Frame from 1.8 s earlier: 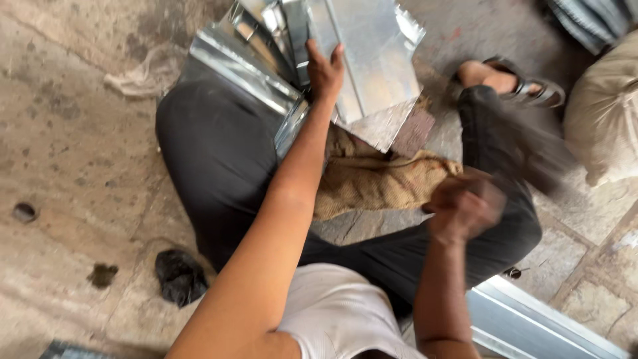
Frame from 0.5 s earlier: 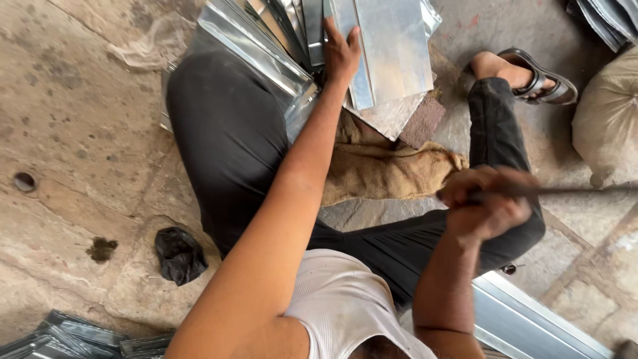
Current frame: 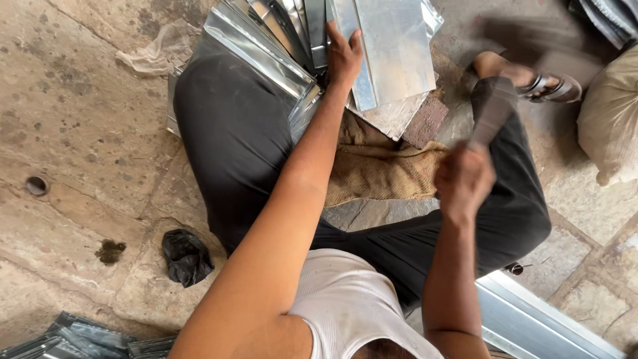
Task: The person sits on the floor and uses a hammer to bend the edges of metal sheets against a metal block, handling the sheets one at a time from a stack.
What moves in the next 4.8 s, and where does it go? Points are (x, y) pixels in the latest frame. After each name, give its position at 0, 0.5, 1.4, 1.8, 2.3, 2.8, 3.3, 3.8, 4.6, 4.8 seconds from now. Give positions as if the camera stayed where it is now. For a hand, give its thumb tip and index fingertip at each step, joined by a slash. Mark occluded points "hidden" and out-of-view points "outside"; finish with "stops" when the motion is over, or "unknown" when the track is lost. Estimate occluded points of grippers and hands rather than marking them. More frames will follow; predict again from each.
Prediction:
hammer: (503, 95) (423, 106) (398, 126) (424, 136) (421, 134) (397, 135) (423, 128) (443, 139) (427, 137) (444, 137)
ridged rectangular metal sheet: (385, 42) (384, 48) (395, 47) (390, 40) (385, 44) (387, 41) (391, 43) (384, 64) (392, 63) (389, 77)
left hand: (358, 32)/(332, 21) (355, 29)/(331, 17) (358, 28)/(336, 15) (355, 24)/(331, 12) (355, 28)/(333, 17) (355, 24)/(332, 15) (378, 74)/(374, 41) (355, 55)/outside (365, 76)/(365, 3) (360, 84)/(341, 29)
right hand: (462, 154)/(443, 162) (415, 148)/(405, 162) (408, 157)/(398, 166) (413, 158)/(404, 165) (414, 169)/(404, 174) (403, 165)/(400, 164) (416, 159)/(403, 168) (421, 166)/(411, 178) (405, 161)/(403, 172) (415, 156)/(416, 167)

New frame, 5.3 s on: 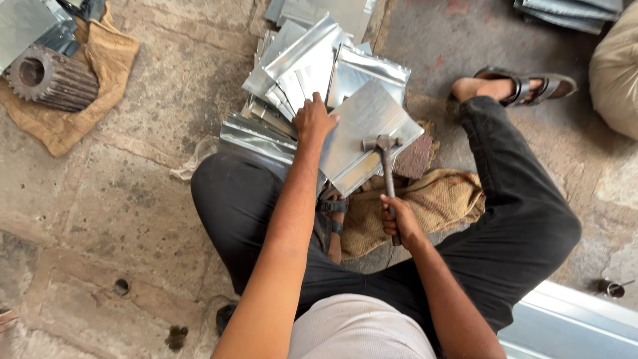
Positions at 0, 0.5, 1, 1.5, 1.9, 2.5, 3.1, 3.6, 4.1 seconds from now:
hammer: (387, 172) (384, 169) (428, 152) (407, 162) (493, 222) (454, 136) (407, 133) (392, 137) (384, 151)
ridged rectangular metal sheet: (367, 135) (368, 129) (360, 121) (351, 101) (352, 104) (353, 100) (351, 100) (349, 103) (348, 107)
left hand: (338, 118)/(316, 97) (340, 114)/(320, 101) (329, 111)/(310, 109) (347, 107)/(312, 98) (344, 107)/(308, 99) (347, 108)/(310, 101) (344, 106)/(308, 101) (340, 107)/(306, 102) (340, 111)/(308, 109)
right hand: (383, 198)/(387, 206) (379, 195)/(381, 192) (410, 187)/(412, 190) (401, 189)/(403, 199) (482, 247)/(457, 226) (435, 193)/(424, 205) (407, 185)/(402, 192) (402, 173)/(399, 179) (394, 175)/(393, 182)

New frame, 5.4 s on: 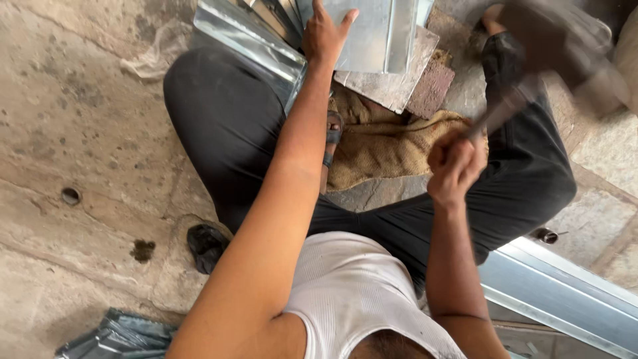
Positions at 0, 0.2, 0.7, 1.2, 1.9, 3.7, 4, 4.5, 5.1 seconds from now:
hammer: (518, 95) (437, 90) (449, 115) (404, 105) (444, 104) (445, 96) (493, 98) (481, 98) (434, 89)
ridged rectangular metal sheet: (367, 24) (367, 22) (367, 18) (367, 19) (366, 17) hidden (393, 49) (386, 62) (366, 27)
right hand: (457, 140)/(438, 146) (419, 132)/(408, 135) (409, 140)/(399, 146) (403, 143)/(398, 151) (426, 144)/(414, 151) (446, 125)/(422, 134) (488, 125)/(458, 127) (470, 134)/(444, 141) (426, 126)/(416, 139)

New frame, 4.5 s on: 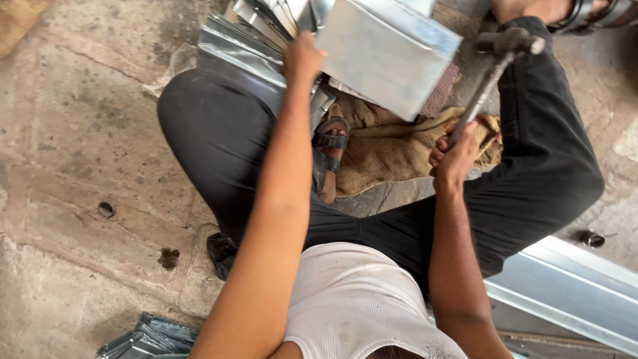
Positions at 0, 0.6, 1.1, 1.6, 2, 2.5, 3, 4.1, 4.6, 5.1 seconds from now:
hammer: (486, 85) (433, 80) (416, 88) (409, 84) (621, 250) (590, 156) (526, 75) (546, 92) (409, 69) (451, 73)
ridged rectangular metal sheet: (384, 55) (353, 23) (348, 14) (355, 8) (361, 11) (370, 17) (365, 22) (362, 62) (355, 68) (361, 70)
left hand: (324, 50)/(310, 41) (360, 15)/outside (320, 16)/(301, 4) (351, 2)/outside (354, 7)/(307, 4) (360, 3)/outside (354, 8)/outside (345, 64)/(309, 26) (343, 65)/(306, 32) (343, 67)/(307, 39)
right hand: (476, 125)/(450, 134) (427, 121)/(418, 135) (413, 126)/(408, 144) (404, 128)/(400, 133) (489, 156)/(468, 147) (497, 172)/(487, 147) (467, 143)/(447, 141) (484, 135)/(485, 131) (420, 105)/(417, 107) (430, 110)/(423, 117)

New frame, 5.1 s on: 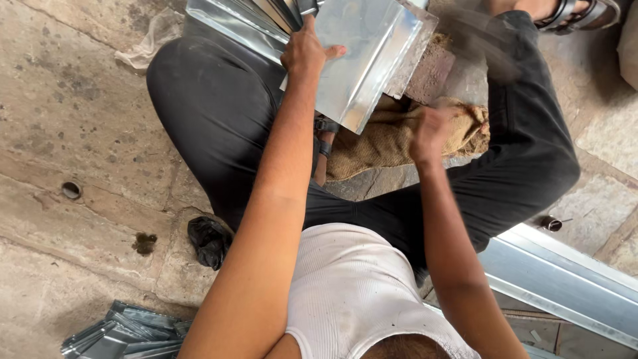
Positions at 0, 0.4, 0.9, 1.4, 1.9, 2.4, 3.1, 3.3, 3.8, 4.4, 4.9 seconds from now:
hammer: (461, 72) (487, 50) (448, 49) (443, 41) (426, 63) (443, 52) (464, 67) (423, 79) (432, 73) (431, 52) (432, 70)
ridged rectangular metal sheet: (364, 58) (367, 57) (368, 53) (364, 53) (366, 42) (348, 10) (356, 15) (351, 7) (354, 18) (354, 49) (358, 48)
left hand: (346, 53)/(310, 19) (349, 54)/(312, 22) (350, 49)/(315, 24) (349, 50)/(312, 31) (342, 29)/(310, 21) outside/(301, 5) (333, 3)/outside outside (331, 7)/outside (330, 29)/(306, 2) (337, 26)/(312, 2)
right hand: (437, 107)/(427, 113) (445, 81)/(434, 74) (431, 85)/(432, 87) (439, 80)/(432, 94) (422, 91)/(419, 105) (428, 93)/(422, 105) (443, 119)/(427, 126) (419, 115)/(409, 128) (427, 112)/(418, 126) (435, 88)/(424, 100) (420, 113)/(421, 118)

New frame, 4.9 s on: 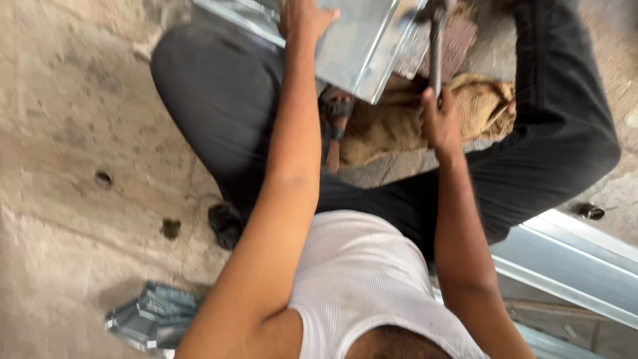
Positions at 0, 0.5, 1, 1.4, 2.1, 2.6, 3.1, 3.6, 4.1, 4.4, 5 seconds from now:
hammer: (436, 50) (443, 45) (482, 75) (437, 68) (456, 74) (448, 63) (509, 36) (436, 17) (432, 29) (424, 50) (418, 88)
ridged rectangular metal sheet: (359, 35) (362, 16) outside outside (384, 20) (374, 22) (362, 36) (356, 14) outside stops
left hand: (335, 15)/outside (328, 1)/outside outside outside outside/(349, 4) (356, 17)/outside (343, 30)/outside (340, 4)/outside outside outside outside
right hand: (426, 97)/(429, 101) (427, 93)/(428, 84) (462, 104)/(449, 99) (437, 92)/(430, 105) (464, 81)/(440, 102) (444, 83)/(434, 98) (475, 58)/(459, 54) (432, 45)/(430, 57) (431, 53)/(423, 67) (424, 74)/(416, 78) (423, 101)/(418, 119)

